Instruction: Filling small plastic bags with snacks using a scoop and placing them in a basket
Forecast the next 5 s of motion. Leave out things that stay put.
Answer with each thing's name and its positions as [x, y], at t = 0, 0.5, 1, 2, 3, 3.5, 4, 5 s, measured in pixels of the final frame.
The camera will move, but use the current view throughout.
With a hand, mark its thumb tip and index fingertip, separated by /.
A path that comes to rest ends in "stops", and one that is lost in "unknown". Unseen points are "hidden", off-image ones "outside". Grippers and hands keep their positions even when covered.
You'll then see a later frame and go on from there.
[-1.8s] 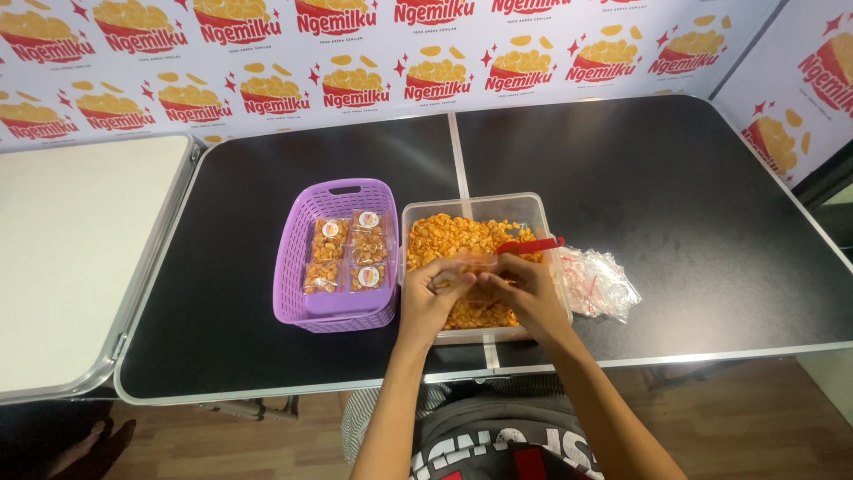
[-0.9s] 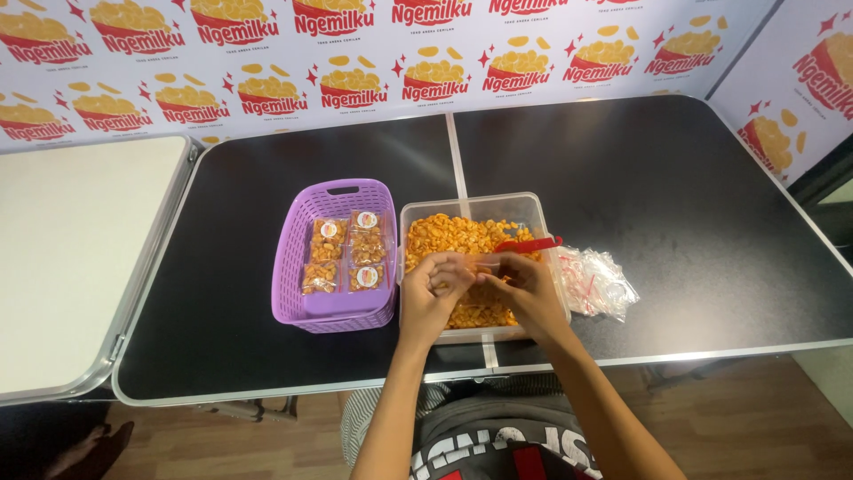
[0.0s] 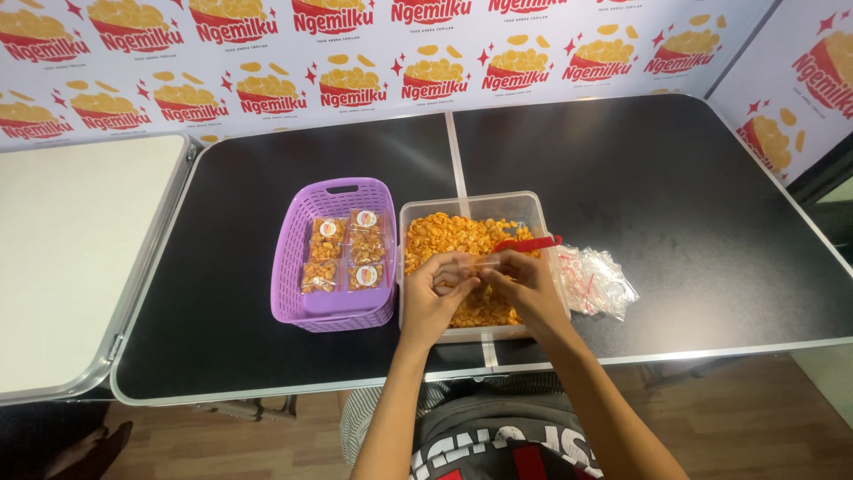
small snack bag with round sticker: [471, 272] [473, 274] [473, 278] [472, 270] [459, 279] [459, 283] [468, 293] [488, 297]
left hand: [481, 280]/[469, 254] [478, 283]/[457, 242] [486, 284]/[462, 268] [463, 264]/[455, 244] [454, 264]/[459, 271] [463, 269]/[464, 271] [468, 274]/[471, 279] [479, 279]/[482, 286]
right hand: [475, 272]/[477, 265] [475, 263]/[479, 270] [468, 271]/[473, 273] [487, 261]/[479, 256] [454, 275]/[452, 263] [461, 277]/[461, 274] [462, 292]/[465, 284] [495, 290]/[498, 287]

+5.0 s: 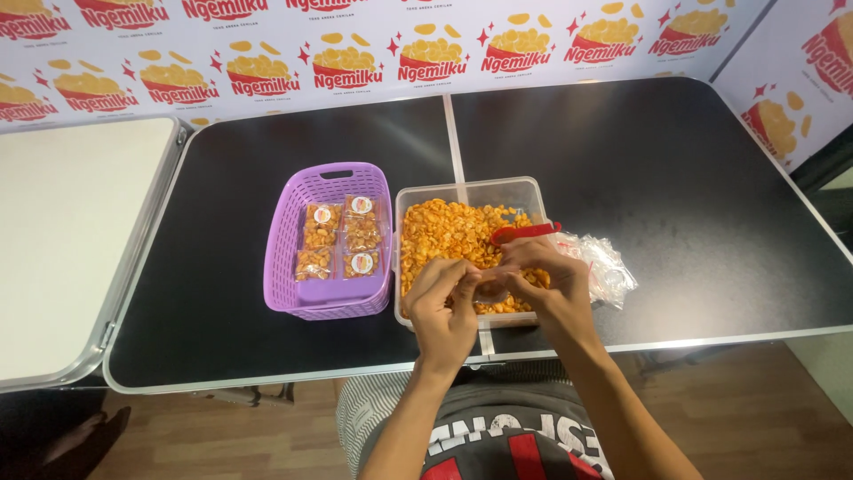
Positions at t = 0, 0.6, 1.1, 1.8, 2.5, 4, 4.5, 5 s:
small snack bag with round sticker: [488, 285] [492, 284] [481, 267] [477, 273] [319, 223] [310, 253] stops
small clear zip bag with round sticker: hidden hidden hidden hidden hidden [602, 283] [631, 246] [485, 254]
left hand: [479, 268]/[482, 275] [478, 265]/[481, 270] [470, 271]/[452, 240] [486, 278]/[479, 261] [317, 219]/[324, 211] [438, 292]/[446, 286] [460, 293]/[461, 270] [462, 258]/[482, 244]
right hand: [495, 279]/[498, 275] [503, 278]/[508, 272] [493, 273]/[501, 265] [484, 289]/[491, 288] [495, 309]/[499, 297] [620, 289]/[610, 280] [672, 241]/[675, 222] [497, 253]/[506, 213]

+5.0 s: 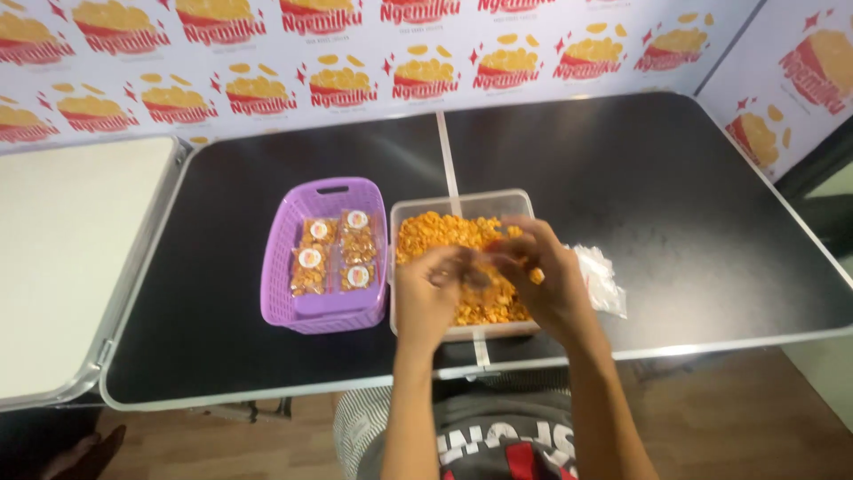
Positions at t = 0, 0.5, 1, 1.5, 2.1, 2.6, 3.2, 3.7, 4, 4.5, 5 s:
small clear zip bag with round sticker: [480, 264] [471, 270] [470, 274] [471, 277] [470, 283] [473, 285] [461, 288] [445, 268] [435, 265] [431, 264] [428, 262]
red plastic scoop: [507, 244] [507, 244] [507, 244] [507, 244] [507, 244] [507, 244] [507, 244] [507, 244] [514, 243] [516, 211] [488, 236]
left hand: [457, 268]/[477, 254] [470, 262]/[473, 256] [469, 271]/[472, 262] [482, 284]/[480, 250] [462, 294]/[485, 251] [467, 297]/[491, 266] [484, 303]/[481, 266] [462, 277]/[445, 243] [455, 272]/[430, 239] [453, 268]/[427, 237] [452, 266]/[420, 234]
right hand: [491, 262]/[499, 224] [472, 273]/[473, 255] [478, 269]/[476, 260] [482, 275]/[481, 272] [485, 285]/[480, 283] [482, 296]/[478, 290] [490, 293]/[481, 289] [542, 247]/[555, 222] [527, 241]/[538, 227] [528, 202]/[525, 201] [495, 238]/[492, 230]

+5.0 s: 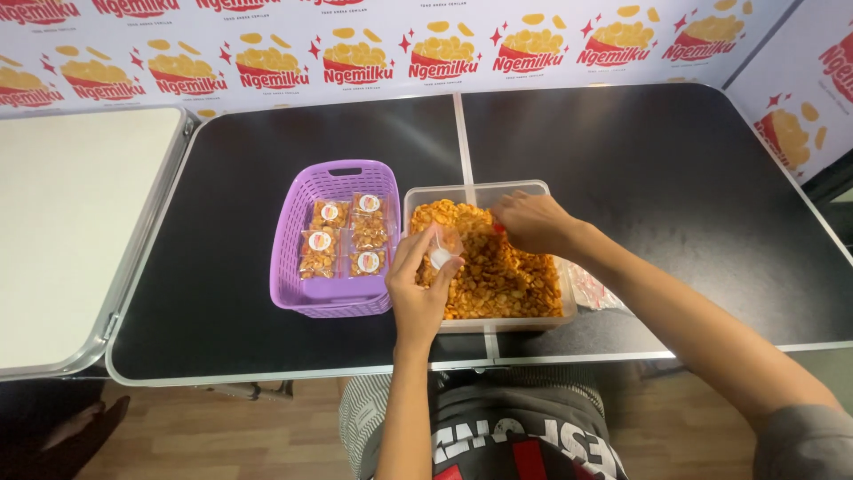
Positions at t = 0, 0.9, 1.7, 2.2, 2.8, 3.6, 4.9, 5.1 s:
red plastic scoop: [503, 227] [522, 232] [497, 233] [513, 247] [502, 236] [506, 220] [487, 230] [484, 228]
left hand: [466, 257]/[435, 222] [461, 256]/[432, 222] [460, 255]/[431, 223] [464, 255]/[435, 222] [462, 257]/[434, 223] [479, 264]/[454, 226] stops
right hand: [508, 229]/[505, 221] [530, 227]/[535, 226] [501, 226]/[506, 230] [529, 249]/[529, 252] [498, 229]/[506, 233] [507, 200]/[509, 218] [488, 225]/[494, 222] [496, 224]/[494, 224]

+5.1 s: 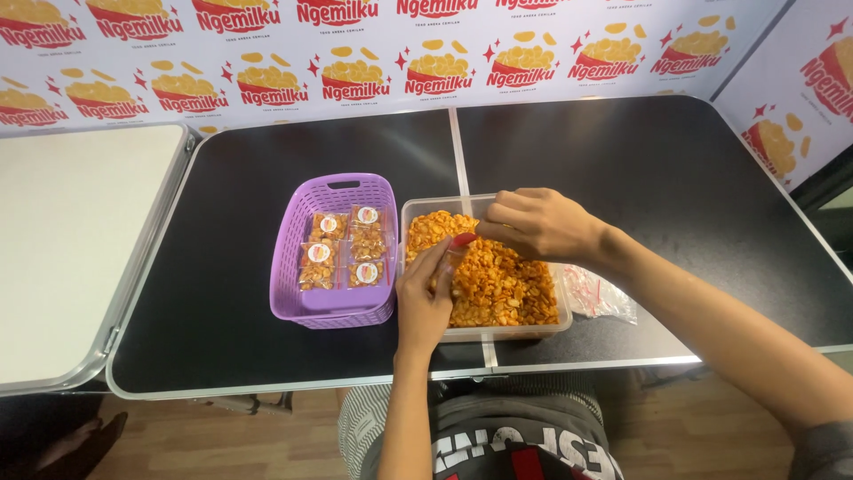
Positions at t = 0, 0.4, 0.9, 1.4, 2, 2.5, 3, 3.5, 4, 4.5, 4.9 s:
small clear zip bag with round sticker: [446, 267] [445, 265] [442, 267] [440, 268] [430, 259] [427, 262] [425, 261] [424, 263] [425, 265] [432, 265] [445, 268]
red plastic scoop: [475, 236] [477, 233] [462, 249] [453, 252] [484, 187] [517, 216] [484, 229] [497, 245] [513, 219] [517, 213] [499, 220]
left hand: [450, 267]/[450, 236] [449, 267]/[452, 237] [455, 272]/[454, 242] [458, 276]/[448, 240] [445, 263]/[438, 237] [445, 272]/[431, 236] [404, 264]/[432, 235] [436, 265]/[429, 233] [442, 267]/[435, 233] [457, 270]/[440, 234] [472, 274]/[451, 238]
right hand: [487, 233]/[486, 232] [492, 226]/[487, 228] [460, 237]/[470, 243] [455, 243]/[465, 250] [491, 180]/[495, 176] [534, 209]/[533, 214] [496, 226]/[494, 225] [497, 248]/[504, 246] [512, 222]/[518, 221] [516, 214]/[518, 215] [501, 219]/[499, 225]

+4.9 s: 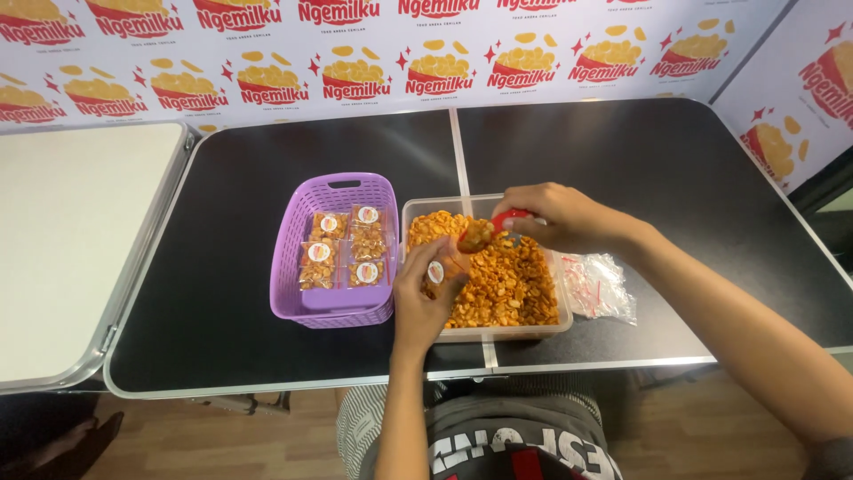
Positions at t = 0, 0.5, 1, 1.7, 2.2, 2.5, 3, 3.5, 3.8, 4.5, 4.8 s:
small clear zip bag with round sticker: [444, 269] [453, 271] [460, 272] [457, 272] [451, 270] [447, 271] [478, 246] [481, 239] [490, 239] [495, 255] [451, 234]
red plastic scoop: [498, 221] [496, 241] [489, 250] [481, 243] [463, 239] [462, 230] [509, 208] [498, 210] [499, 206] [493, 202] [528, 158]
left hand: [471, 275]/[450, 239] [482, 279]/[461, 243] [484, 281]/[468, 245] [484, 277]/[468, 246] [472, 273]/[452, 241] [466, 271]/[453, 241] [490, 256]/[483, 219] [498, 237]/[499, 212] [489, 228]/[511, 216] [488, 239]/[515, 231] [441, 220]/[462, 201]
right hand: [501, 220]/[498, 226] [498, 243]/[498, 247] [484, 260]/[490, 243] [468, 262]/[465, 243] [444, 237]/[452, 244] [461, 215]/[460, 221] [512, 192]/[510, 192] [499, 197]/[493, 206] [493, 192]/[496, 199] [485, 185]/[487, 201] [555, 117]/[540, 140]

